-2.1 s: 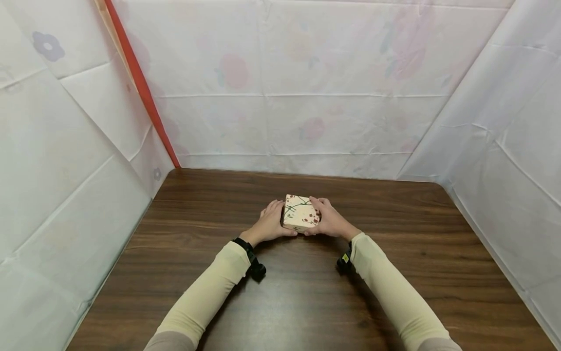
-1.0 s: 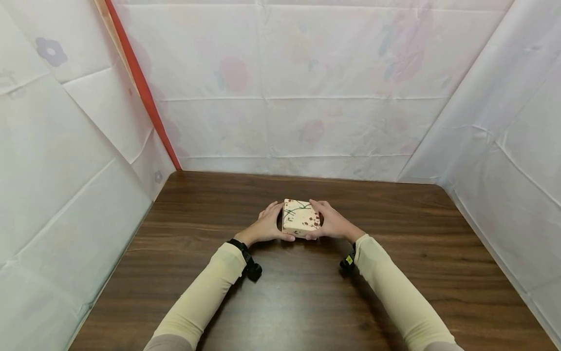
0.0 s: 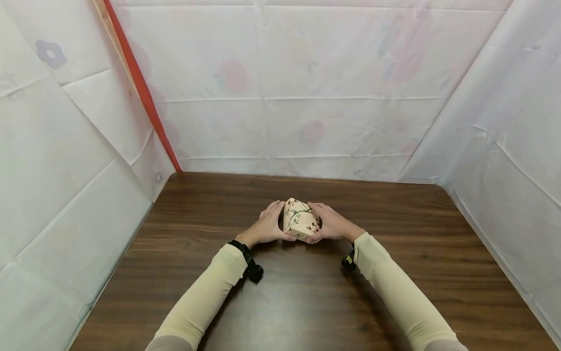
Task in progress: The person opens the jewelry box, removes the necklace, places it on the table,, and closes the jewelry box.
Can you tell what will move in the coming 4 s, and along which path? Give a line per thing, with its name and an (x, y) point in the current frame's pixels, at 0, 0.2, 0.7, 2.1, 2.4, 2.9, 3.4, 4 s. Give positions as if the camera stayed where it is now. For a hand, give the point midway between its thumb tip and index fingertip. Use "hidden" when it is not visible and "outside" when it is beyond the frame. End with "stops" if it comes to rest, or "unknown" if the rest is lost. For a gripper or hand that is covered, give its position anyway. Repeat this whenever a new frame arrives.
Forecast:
floral cream box lid: (302, 218) (302, 219) (302, 217) (303, 209) (307, 206) (321, 199) (334, 199) (344, 210)
right hand: (300, 221) (299, 221) (298, 217) (300, 210) (305, 208) (317, 202) (330, 201) (341, 211)

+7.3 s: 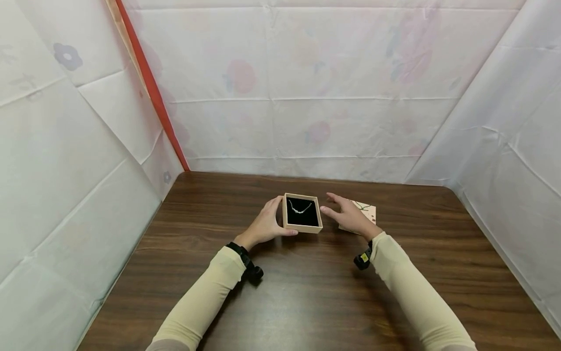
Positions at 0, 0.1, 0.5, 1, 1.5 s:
right hand: (317, 201) (315, 200) (308, 203) stops

